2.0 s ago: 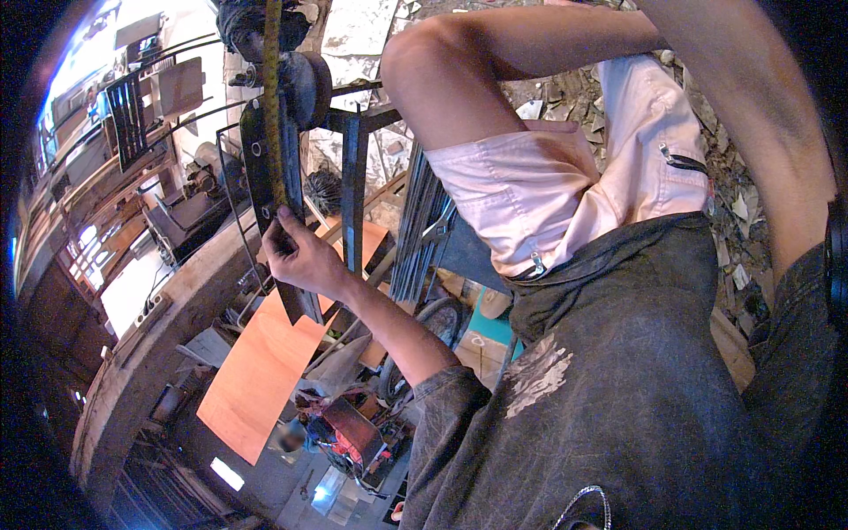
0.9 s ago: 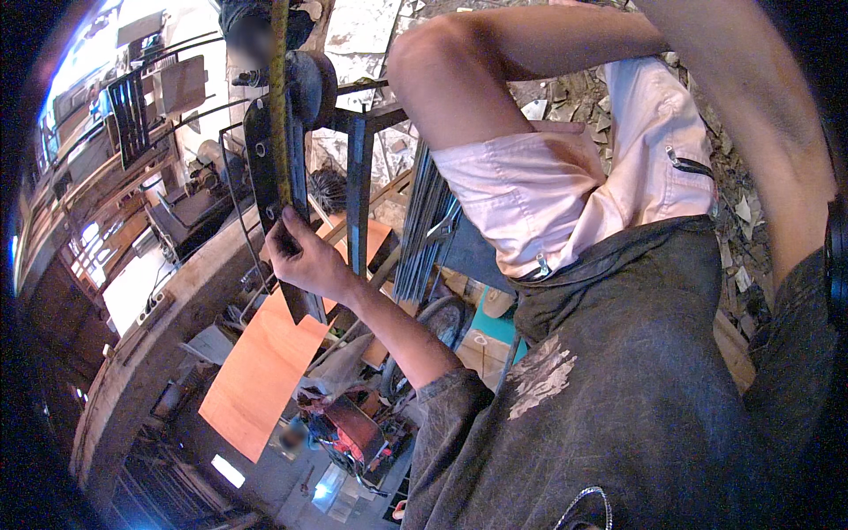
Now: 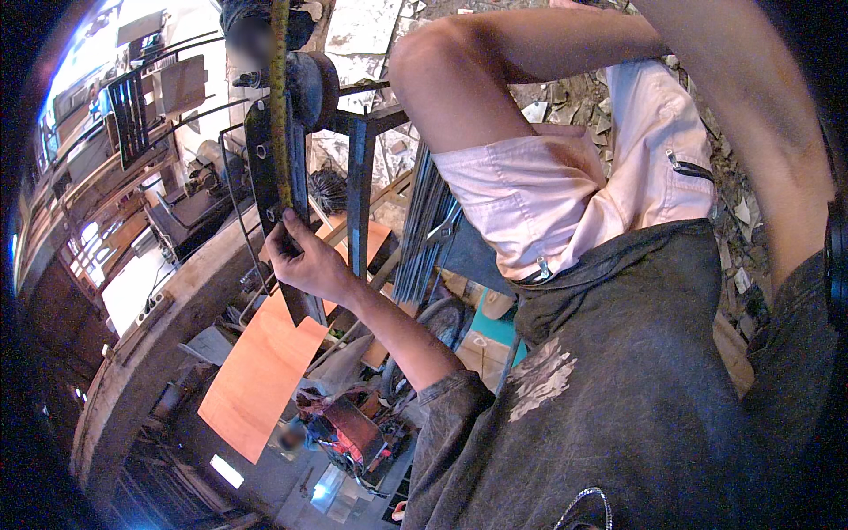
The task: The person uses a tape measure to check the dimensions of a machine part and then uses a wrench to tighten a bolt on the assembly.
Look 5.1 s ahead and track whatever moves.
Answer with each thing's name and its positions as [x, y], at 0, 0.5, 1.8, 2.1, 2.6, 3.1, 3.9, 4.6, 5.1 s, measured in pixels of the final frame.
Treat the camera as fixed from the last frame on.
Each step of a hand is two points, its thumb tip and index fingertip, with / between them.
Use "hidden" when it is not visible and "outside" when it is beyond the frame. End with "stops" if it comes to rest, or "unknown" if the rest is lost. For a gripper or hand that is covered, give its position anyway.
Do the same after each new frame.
pink and teal tape measure: [278, 66] [277, 71] [282, 72] outside [507, 306] [480, 266] stops
dark metal stop bolt with ring head: [272, 213] [272, 213] [272, 213] [272, 213] [272, 213] [283, 211] [289, 196] stops
left hand: [286, 212]/[292, 217] [286, 216]/[293, 220] [289, 219]/[293, 223] [336, 267]/[334, 269] [361, 314]/[340, 310] [295, 234]/[278, 219] [297, 216]/[291, 191] stops
right hand: outside outside outside outside [496, 324]/[495, 281] [469, 246]/[455, 228] [463, 220]/[448, 208] stops

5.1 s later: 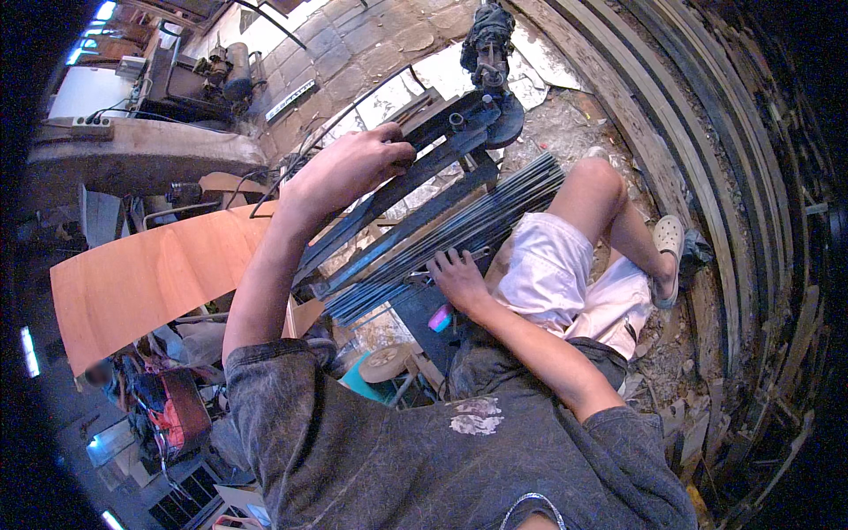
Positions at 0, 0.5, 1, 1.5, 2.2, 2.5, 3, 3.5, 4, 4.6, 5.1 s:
silver adjustable wrench: [453, 265] [453, 265] [453, 265] [430, 277] [445, 245] [445, 239] [437, 245] [434, 285] [485, 245] stops
dark metal stop bolt with ring head: [403, 158] [403, 159] [403, 159] [403, 161] [407, 163] [416, 166] [417, 169] [410, 169] [402, 169] stops
left hand: [401, 169]/[409, 158] [399, 171]/[408, 159] [401, 174]/[408, 151] [399, 180]/[396, 150] [401, 172]/[401, 161] [406, 177]/[408, 164] [407, 184]/[408, 169] [403, 182]/[404, 169] [399, 180]/[396, 169] [389, 183]/[390, 168] [392, 179]/[392, 167]
right hand: [439, 278]/[432, 262] [439, 279]/[432, 263] [436, 280]/[432, 267] [433, 288]/[429, 271] [426, 226]/[428, 201] [424, 221]/[419, 202] [420, 225]/[408, 210] [430, 281]/[416, 273] [413, 288]/[402, 269] [418, 185]/[398, 182] [414, 180]/[396, 169]

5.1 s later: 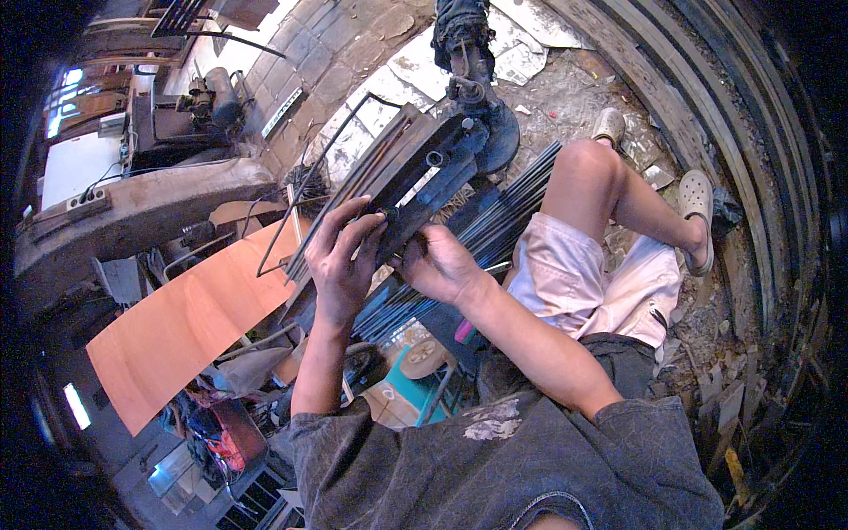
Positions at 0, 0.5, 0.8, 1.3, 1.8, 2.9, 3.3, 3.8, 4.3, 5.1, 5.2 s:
left hand: [379, 227]/[376, 217] [381, 228]/[375, 210] [380, 231]/[382, 206] [382, 231]/[385, 210] [381, 229]/[386, 211] [384, 230]/[389, 208] [385, 229]/[390, 206] [386, 229]/[391, 207] [389, 232]/[387, 206] [391, 220]/[378, 211] [390, 222]/[377, 211]

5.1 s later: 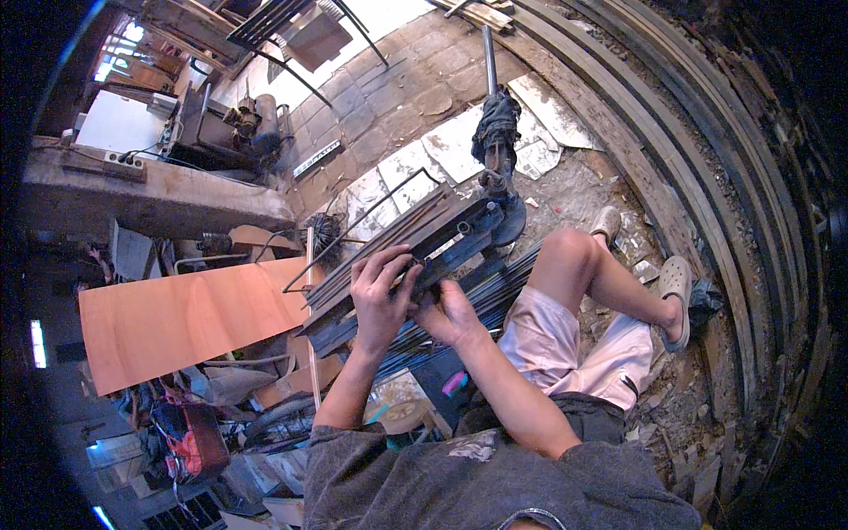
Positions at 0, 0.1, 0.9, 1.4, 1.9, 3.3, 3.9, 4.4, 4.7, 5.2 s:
pink and teal tape measure: [456, 383] [456, 383] [456, 383] [456, 383] [456, 383] [453, 360] [540, 225] [578, 180] [571, 166] [574, 162]
dark metal stop bolt with ring head: [415, 265] [413, 265] [409, 266] [408, 262] [408, 261] [399, 256] stops
left hand: [417, 269]/[408, 260] [415, 271]/[408, 259] [413, 272]/[404, 261] [412, 270]/[402, 260] [414, 262]/[401, 255] [433, 363]/[437, 355] [420, 287]/[408, 279] [406, 264]/[397, 259] [405, 264]/[394, 261] [405, 266]/[396, 266]
right hand: [430, 269]/[414, 263] [428, 269]/[413, 262] [425, 269]/[410, 261] [426, 260]/[412, 260] [424, 260]/[409, 254] [456, 375]/[449, 347] [530, 243]/[527, 202] [566, 188]/[565, 148] [552, 178]/[554, 149] [555, 171]/[565, 147]

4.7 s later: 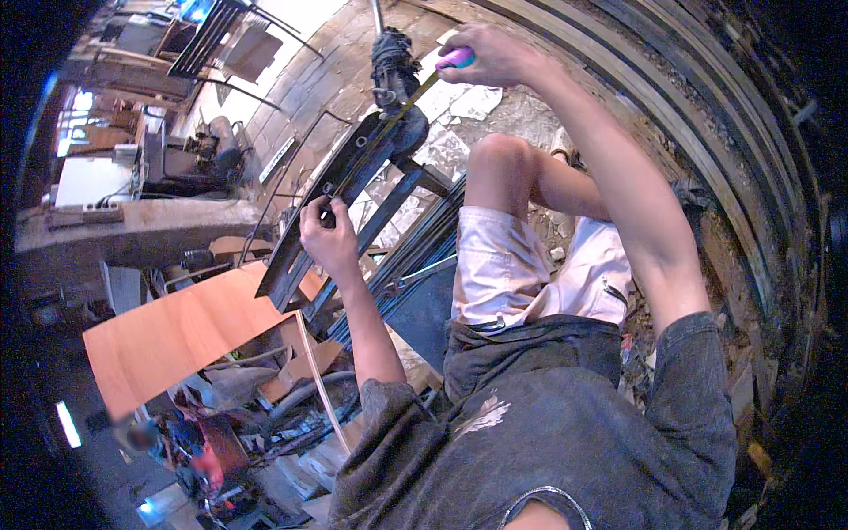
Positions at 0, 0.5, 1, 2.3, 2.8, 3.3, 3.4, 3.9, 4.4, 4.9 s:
right hand: [448, 78]/[448, 56] [445, 69]/[453, 49] [431, 70]/[440, 49] [437, 72]/[452, 55] stops

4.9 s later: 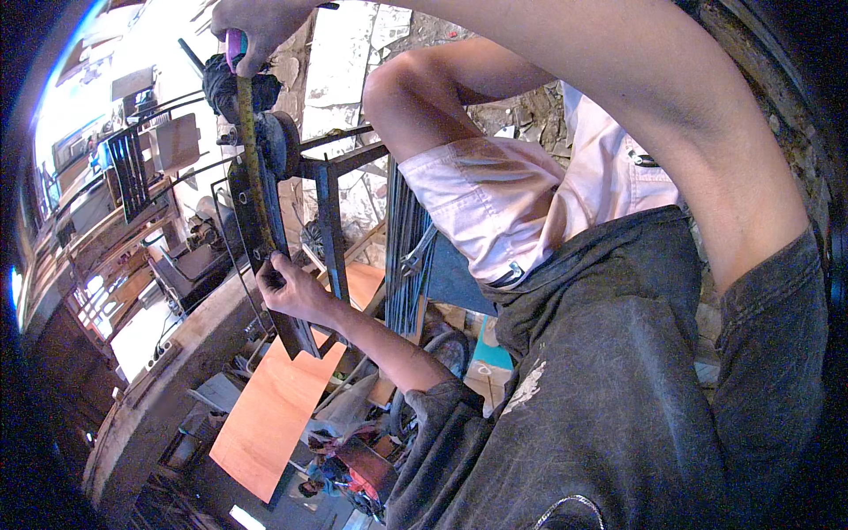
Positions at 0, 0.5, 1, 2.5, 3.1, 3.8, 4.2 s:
pink and teal tape measure: [236, 48] [234, 44] [437, 273] [448, 297] stops
left hand: [271, 255]/[274, 256] [271, 262]/[267, 266] [423, 282]/[432, 262] [274, 251]/[266, 239] [279, 255]/[272, 237] [276, 258]/[262, 239] [275, 261]/[270, 239]
right hand: [248, 73]/[256, 37] [247, 71]/[249, 42] [447, 295]/[439, 252] [307, 217]/[297, 224] [304, 223]/[287, 229] [301, 225]/[282, 231] [304, 225]/[288, 232]

